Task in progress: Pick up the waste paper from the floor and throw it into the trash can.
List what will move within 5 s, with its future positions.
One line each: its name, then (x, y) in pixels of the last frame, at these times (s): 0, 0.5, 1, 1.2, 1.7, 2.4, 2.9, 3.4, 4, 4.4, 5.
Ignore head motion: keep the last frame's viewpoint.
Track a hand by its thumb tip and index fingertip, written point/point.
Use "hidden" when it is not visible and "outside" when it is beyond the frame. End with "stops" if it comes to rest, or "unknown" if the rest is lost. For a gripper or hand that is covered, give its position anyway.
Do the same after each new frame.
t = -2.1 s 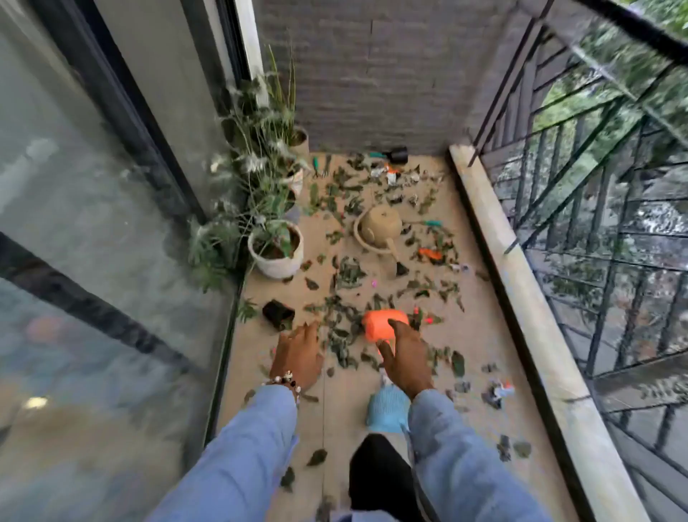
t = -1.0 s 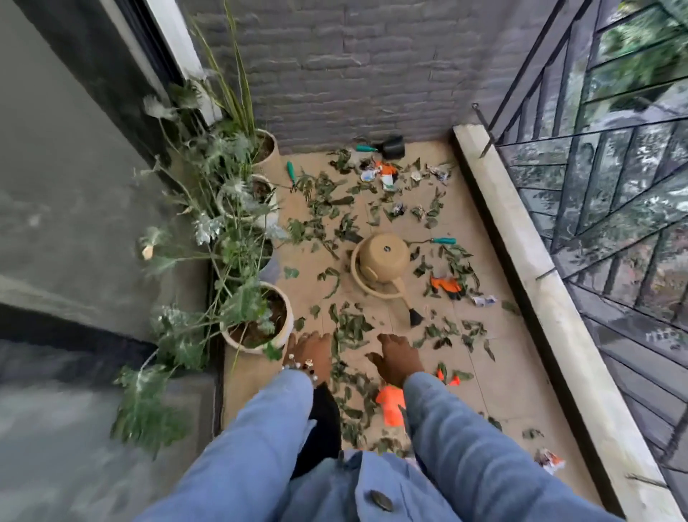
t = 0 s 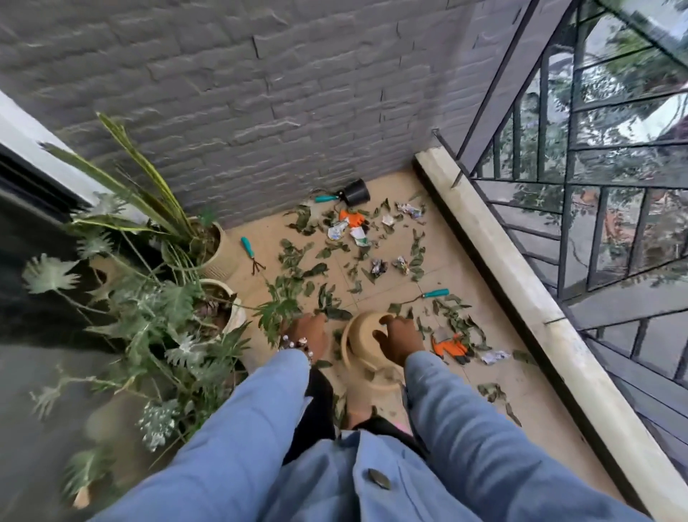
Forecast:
crumpled white paper: (337, 230) (337, 230) (337, 230) (337, 230) (337, 230) (334, 221) (333, 230) (357, 204) (353, 197) (352, 207) (366, 204)
crumpled white, green and orange paper: (359, 236) (359, 236) (359, 236) (359, 236) (359, 236) (359, 236) (360, 239) (357, 208) (352, 206) (350, 215) (362, 212)
left hand: (321, 328)/(323, 316) (318, 226)/(322, 221) (297, 166)/(303, 165) (305, 171)/(308, 170) (322, 224)/(322, 221) (339, 220)/(339, 220) (337, 227)/(332, 228) (363, 200)/(360, 202) (359, 197)/(358, 195) (355, 207)/(354, 207) (367, 205)/(369, 202)
right hand: (375, 330)/(382, 320) (368, 241)/(377, 240) (331, 179)/(337, 186) (339, 188)/(344, 194) (334, 231)/(337, 230) (340, 212)/(341, 210) (361, 244)/(364, 243) (362, 210)/(366, 203) (385, 213)/(388, 214) (381, 222)/(384, 221) (406, 214)/(411, 207)

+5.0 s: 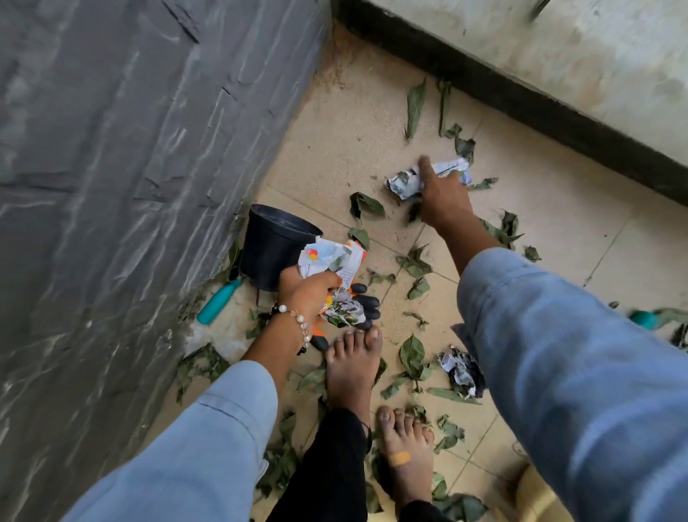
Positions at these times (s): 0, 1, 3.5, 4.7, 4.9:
crumpled white paper: (326, 258) hidden hidden outside outside
long crumpled printed paper: (428, 178) hidden hidden outside outside

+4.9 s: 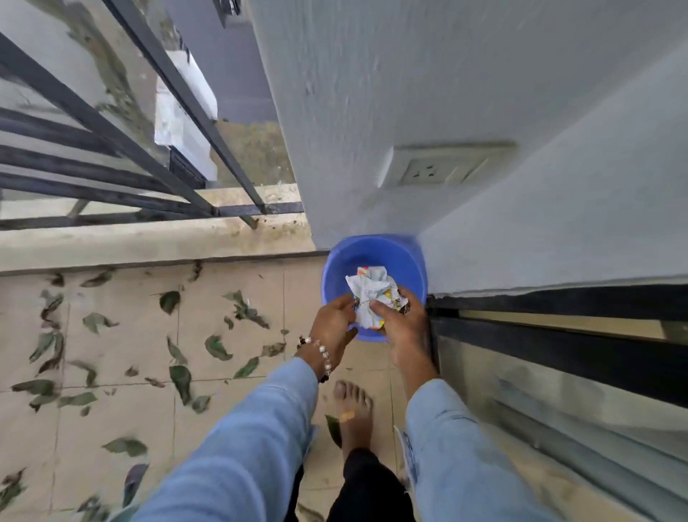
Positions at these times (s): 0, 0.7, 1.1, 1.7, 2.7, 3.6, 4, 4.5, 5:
left hand: (354, 317)/(365, 299) (321, 371)/(323, 341) outside outside unknown
right hand: (365, 304)/(386, 287) (374, 352)/(378, 330) (345, 470)/(330, 454) outside unknown

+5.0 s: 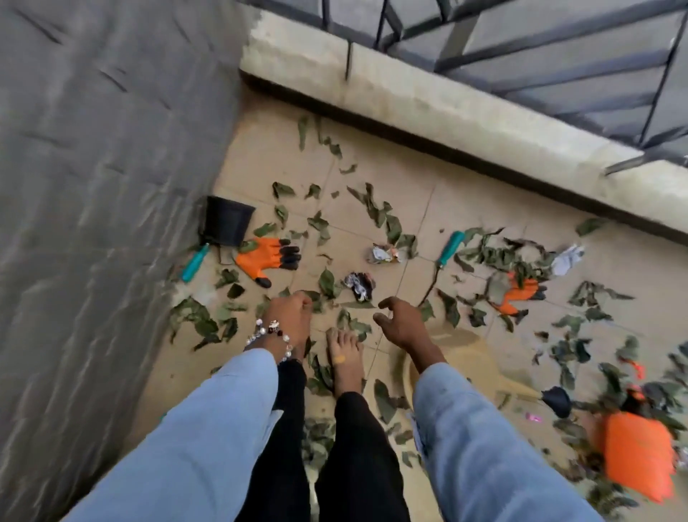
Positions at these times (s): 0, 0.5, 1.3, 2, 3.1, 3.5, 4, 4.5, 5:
crumpled black and white paper: (359, 285) (357, 280) (316, 280) (423, 277) hidden hidden hidden hidden hidden
crumpled multicoloured paper: (383, 254) (383, 254) (368, 257) (461, 268) outside (633, 221) (590, 217) outside outside
crumpled pale white paper: (566, 259) (566, 259) (566, 259) (566, 259) (566, 259) (566, 259) (573, 253) outside outside
left hand: (304, 308)/(308, 299) (324, 289)/(323, 269) (316, 266)/(328, 261) (553, 206)/(461, 261) outside (685, 230)/(685, 233) (622, 227)/(626, 234) outside outside
right hand: (376, 315)/(382, 306) (358, 293)/(359, 289) (370, 265)/(370, 261) (521, 255)/(550, 253) outside (629, 277)/(617, 276) (588, 259)/(586, 262) outside outside

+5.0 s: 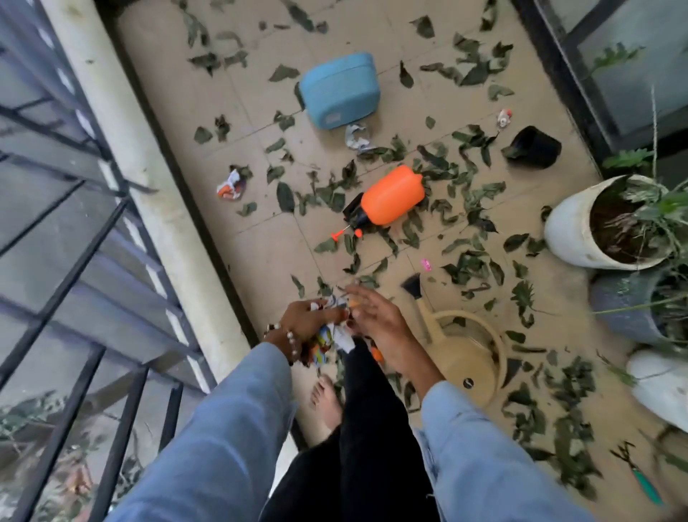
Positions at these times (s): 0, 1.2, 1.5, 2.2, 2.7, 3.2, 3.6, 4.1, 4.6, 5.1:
crumpled multicoloured paper: (321, 342) (354, 261) (352, 260) (375, 252) (370, 248) (396, 239) (413, 189) (287, 87) outside outside
crumpled pale white paper: (341, 325) (369, 254) (369, 255) (386, 254) (378, 250) (406, 245) (433, 185) (298, 76) outside outside
thin white string scrap: hidden (382, 313) (388, 303) (397, 232) (385, 227) (410, 210) (403, 135) hidden hidden hidden
small pink wrapper: (426, 264) (426, 264) (426, 264) (426, 264) (423, 260) (426, 230) hidden hidden hidden hidden
left hand: (348, 314)/(341, 318) (379, 258)/(376, 253) (380, 259)/(381, 250) (407, 238)/(397, 239) (399, 232)/(389, 237) (420, 221)/(415, 229) (448, 127)/(438, 149) outside/(289, 41) outside outside
right hand: (350, 316)/(344, 295) (372, 318)/(378, 315) (393, 305)/(395, 301) (431, 269)/(433, 268) (423, 258)/(426, 260) (428, 230)/(427, 214) (467, 116)/(444, 123) outside outside outside

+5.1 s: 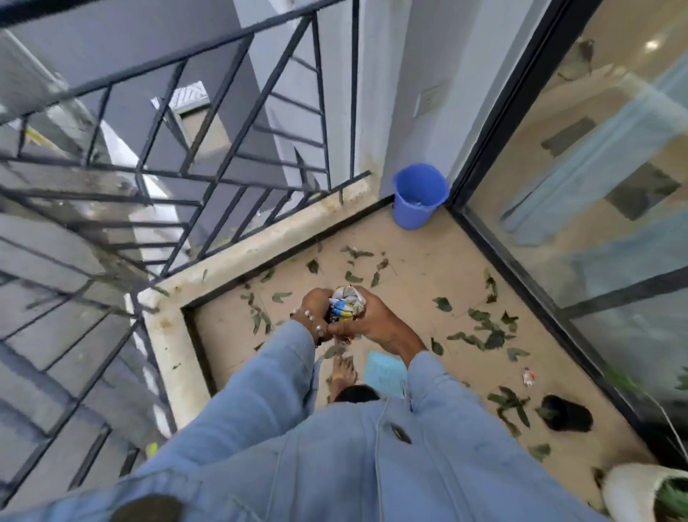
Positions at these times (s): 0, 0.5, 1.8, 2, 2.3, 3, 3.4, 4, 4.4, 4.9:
crumpled multicoloured paper: (343, 308) (386, 191) hidden hidden hidden hidden hidden hidden hidden hidden
crumpled pale white paper: (348, 296) (394, 184) hidden hidden hidden hidden hidden hidden hidden hidden
small orange and white paper wad: (529, 377) (529, 377) (529, 377) (529, 377) (529, 377) (529, 377) (529, 377) (529, 377) (528, 379) (521, 359)
left hand: (331, 294)/(348, 302) (379, 181)/(389, 186) (414, 157)/(411, 171) (416, 157)/(414, 172) (438, 151)/(439, 149) (502, 214)/(505, 220) (566, 282)/(564, 288) (545, 336)/(543, 339) (532, 342)/(531, 343) (536, 379)/(527, 374)
right hand: (336, 328)/(338, 299) (375, 194)/(385, 183) (429, 182)/(427, 185) (431, 183)/(431, 180) (449, 165)/(449, 161) (503, 254)/(501, 250) (557, 330)/(554, 325) (537, 371)/(539, 375) (517, 371)/(525, 373) (527, 365)/(535, 366)

